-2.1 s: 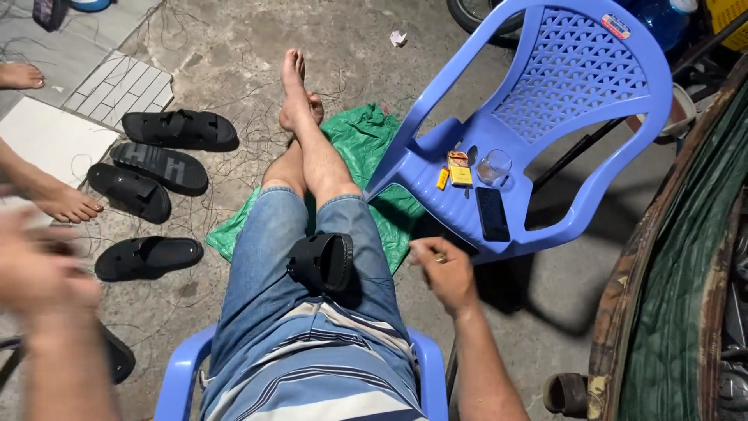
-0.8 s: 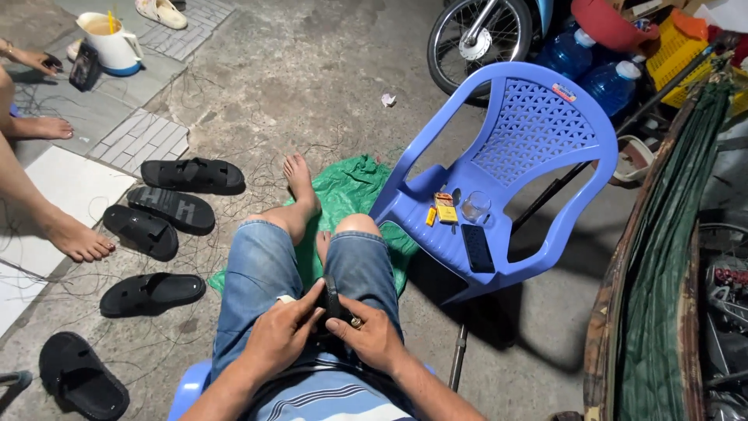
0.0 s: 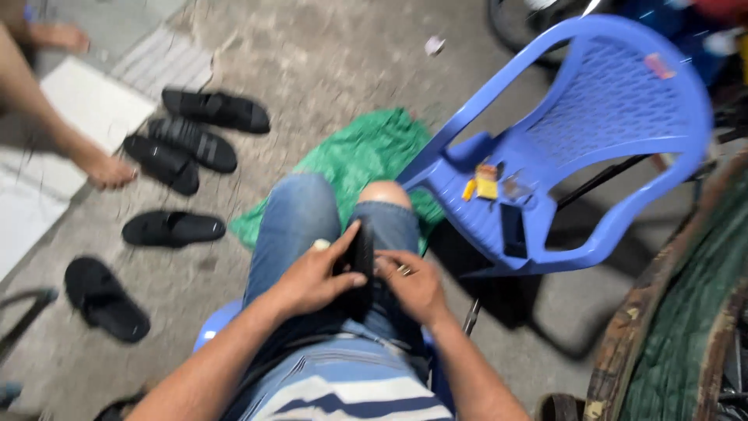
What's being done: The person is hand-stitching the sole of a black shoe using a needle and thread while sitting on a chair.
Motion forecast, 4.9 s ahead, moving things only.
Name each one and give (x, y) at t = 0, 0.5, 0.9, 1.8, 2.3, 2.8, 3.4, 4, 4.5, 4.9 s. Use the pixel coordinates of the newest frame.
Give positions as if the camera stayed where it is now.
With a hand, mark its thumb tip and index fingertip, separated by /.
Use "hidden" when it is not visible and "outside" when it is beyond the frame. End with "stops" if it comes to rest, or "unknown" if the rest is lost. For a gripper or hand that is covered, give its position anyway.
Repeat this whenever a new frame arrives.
black slide sandal: (358, 267) (346, 246) (370, 246) (365, 243) (370, 235) (380, 233) stops
wooden-handled stitching awl: (402, 270) (469, 254) (409, 255) (399, 239) (398, 237) (414, 238) (413, 236) stops
black sewing thread: hidden (400, 245) (297, 212) stops
left hand: (362, 282)/(356, 224) (350, 267)/(350, 214) (370, 274)/(376, 223) (374, 257)/(371, 213) (379, 254)/(378, 211) (394, 256)/(393, 216) stops
right hand: (375, 259)/(375, 254) (448, 247)/(449, 248) (390, 253)/(393, 225) (409, 250)/(395, 237) (410, 249)/(394, 239) (421, 253)/(405, 239) (418, 245)/(404, 233) (419, 245)/(406, 235) (413, 242)/(403, 235) (414, 240)/(406, 234)

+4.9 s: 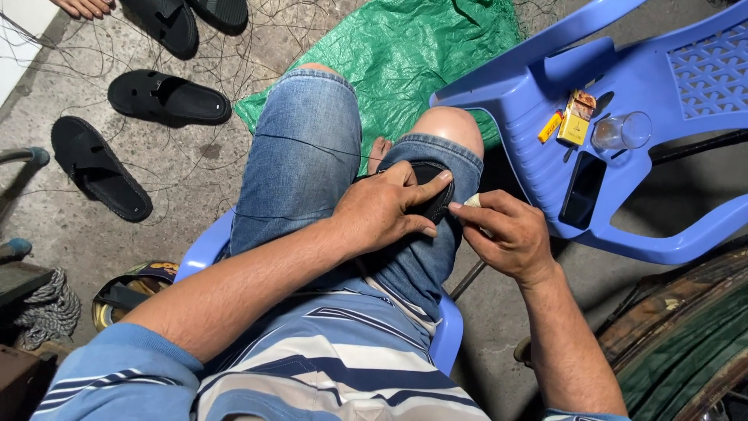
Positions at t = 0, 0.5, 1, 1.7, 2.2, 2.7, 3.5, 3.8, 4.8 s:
black slide sandal: (423, 193) (432, 194) (409, 204) (429, 201) (412, 197) (408, 212) (396, 229) stops
wooden-handled stitching awl: (465, 206) (480, 209) (484, 217) (466, 219) (447, 215) (442, 228) (484, 261) stops
black sewing thread: (311, 145) (311, 145) (311, 145) (311, 145) (311, 145) (311, 145) (362, 285) (359, 277) (375, 259)
left hand: (436, 232)/(448, 176) (455, 235)/(471, 176) (457, 242)/(476, 185) (439, 237)/(455, 177) (415, 227)/(425, 166) (404, 237)/(413, 175) (375, 330)/(384, 324) (369, 336)/(375, 324) (372, 303)/(390, 264)
right hand: (463, 217)/(456, 209) (473, 218)/(472, 210) (475, 225)/(481, 214) (469, 229)/(464, 209) (449, 215)/(437, 202) (448, 234)/(434, 216) (394, 369)/(414, 291) (361, 343)/(359, 326) (384, 298)/(383, 301)

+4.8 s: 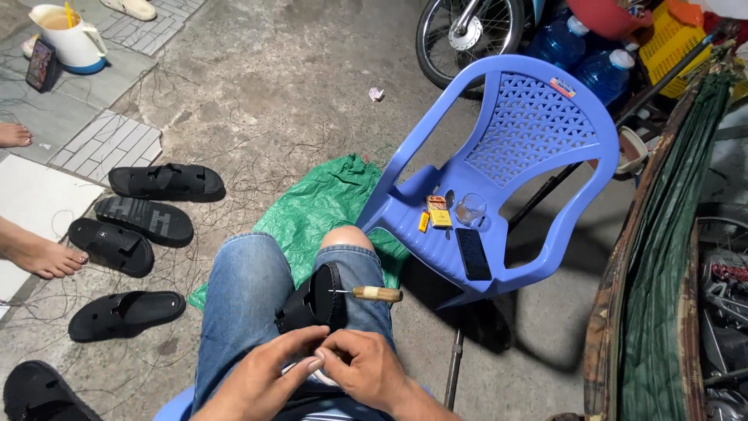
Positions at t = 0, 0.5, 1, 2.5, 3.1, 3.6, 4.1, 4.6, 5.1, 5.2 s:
black slide sandal: (316, 301) (316, 301) (316, 301) (323, 287) (339, 294) (337, 290) (332, 292) (330, 298) (322, 308) (322, 308)
wooden-handled stitching awl: (374, 294) (374, 294) (374, 294) (351, 286) (393, 281) (382, 283) (346, 282) (390, 279) (608, 232) (579, 225)
black sewing thread: (320, 347) (309, 357) (306, 347) (349, 298) (392, 295) (383, 297) (335, 298) (359, 292) (420, 269) (422, 265)
left hand: (315, 364)/(322, 331) (298, 370)/(300, 372) (297, 344)/(304, 342) (337, 317)/(344, 306) (376, 310)/(386, 297) (365, 311)/(374, 293) (327, 298)/(318, 287) (323, 307)/(341, 283) (179, 313)/(191, 295) (171, 279)/(181, 263)
right hand: (321, 352)/(323, 358) (324, 348)/(323, 356) (315, 350)/(320, 364) (363, 292)/(352, 282) (399, 291)/(395, 282) (390, 292)/(383, 284) (360, 301)/(350, 291) (401, 305)/(377, 284) (608, 231)/(620, 207) (577, 228)/(586, 203)

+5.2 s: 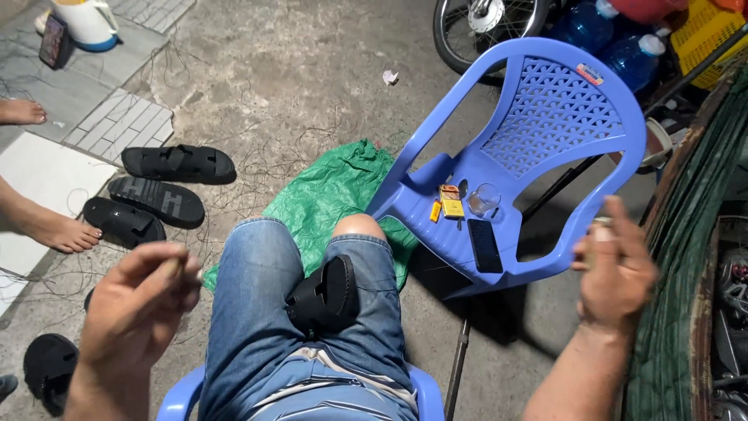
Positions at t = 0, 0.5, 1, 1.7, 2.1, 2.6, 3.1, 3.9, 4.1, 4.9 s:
wooden-handled stitching awl: (601, 228) (415, 256) (408, 284) (385, 306) (374, 290) (348, 311) (433, 272) (365, 325) (371, 330) (417, 303)
black sewing thread: (432, 262) (375, 248) (379, 275) (343, 299) (335, 324) (340, 302) (345, 282) (335, 314) (332, 322) (360, 299)
left hand: (178, 270)/(187, 253) (344, 279)/(358, 254) (370, 294)/(375, 292) (333, 303)/(332, 305) (331, 357)/(329, 360) (324, 378)/(320, 379) (292, 308)/(300, 305) (326, 328)/(320, 322) (320, 335)/(319, 328) (326, 346)/(327, 338)
right hand: (598, 231)/(610, 204) (429, 278)/(403, 239) (416, 297)/(387, 268) (371, 319)/(344, 280) (354, 304)/(334, 268) (339, 330)/(321, 292) (413, 267)/(404, 265) (356, 329)/(337, 303) (344, 332)/(337, 327) (400, 300)/(390, 281)

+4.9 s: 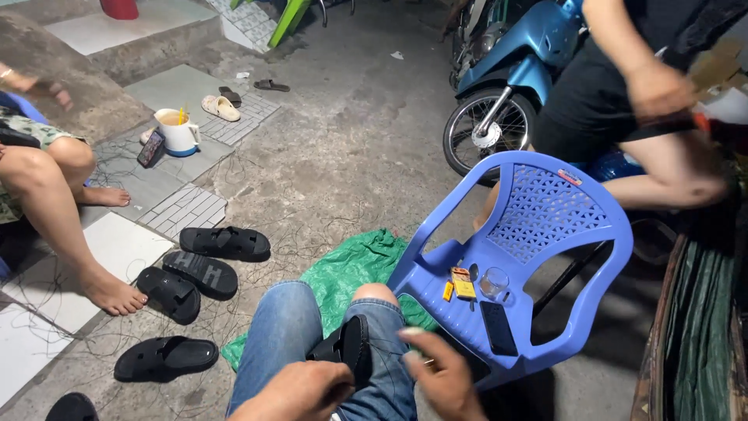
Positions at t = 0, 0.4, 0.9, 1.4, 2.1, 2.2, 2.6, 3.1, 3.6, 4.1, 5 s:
wooden-handled stitching awl: (428, 361) (399, 388) (516, 344) (397, 378) (513, 342) (539, 343) (485, 344) (406, 338) (542, 329) (416, 357) (392, 368)
black sewing thread: (376, 354) (366, 387) (398, 349) (367, 366) (396, 337) (401, 337) (401, 327) (365, 333) (407, 325) (369, 349) (359, 362)
left hand: (343, 398)/(344, 392) (353, 391)/(357, 388) (311, 364)/(309, 367) (359, 378)/(362, 374) (306, 352)/(304, 352) (303, 347)/(301, 348) (340, 332)/(340, 342) (348, 340)/(352, 343) (302, 327)/(299, 332) (350, 363)/(349, 363) (348, 368)/(349, 365)
right hand: (412, 358)/(403, 339) (376, 391)/(370, 388) (500, 326)/(497, 325) (386, 378)/(375, 353) (494, 325)/(490, 323) (520, 324)/(517, 324) (463, 329)/(465, 311) (382, 326)/(376, 320) (515, 301)/(514, 305) (396, 354)/(385, 333) (370, 367)/(365, 369)

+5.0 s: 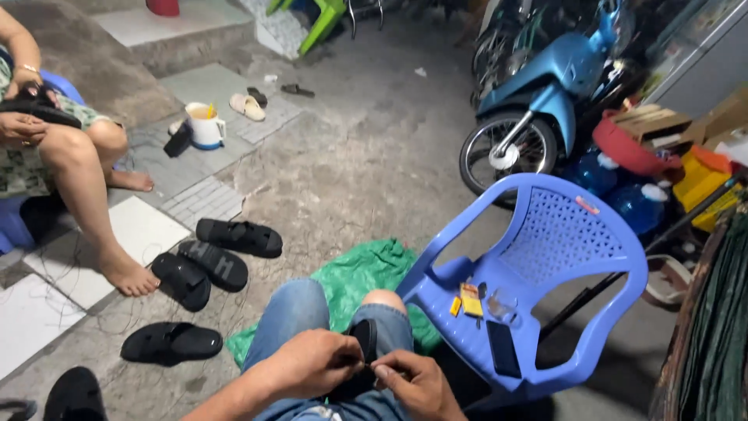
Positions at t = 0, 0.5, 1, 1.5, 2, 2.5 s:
wooden-handled stitching awl: (400, 373) (407, 363) (392, 358) (400, 356) (394, 357) (408, 352)
black sewing thread: (368, 364) (371, 346) (363, 348) (367, 348) stops
left hand: (358, 368)/(358, 366) (358, 354)/(357, 349) (356, 353)/(358, 346) (350, 342)/(352, 343) (362, 345)/(364, 349) (346, 342)/(354, 338)
right hand: (378, 370)/(373, 372) (385, 357)/(380, 343) (372, 353)/(367, 340) (376, 351)/(374, 341) (372, 352)/(369, 344) (386, 347)/(386, 341)

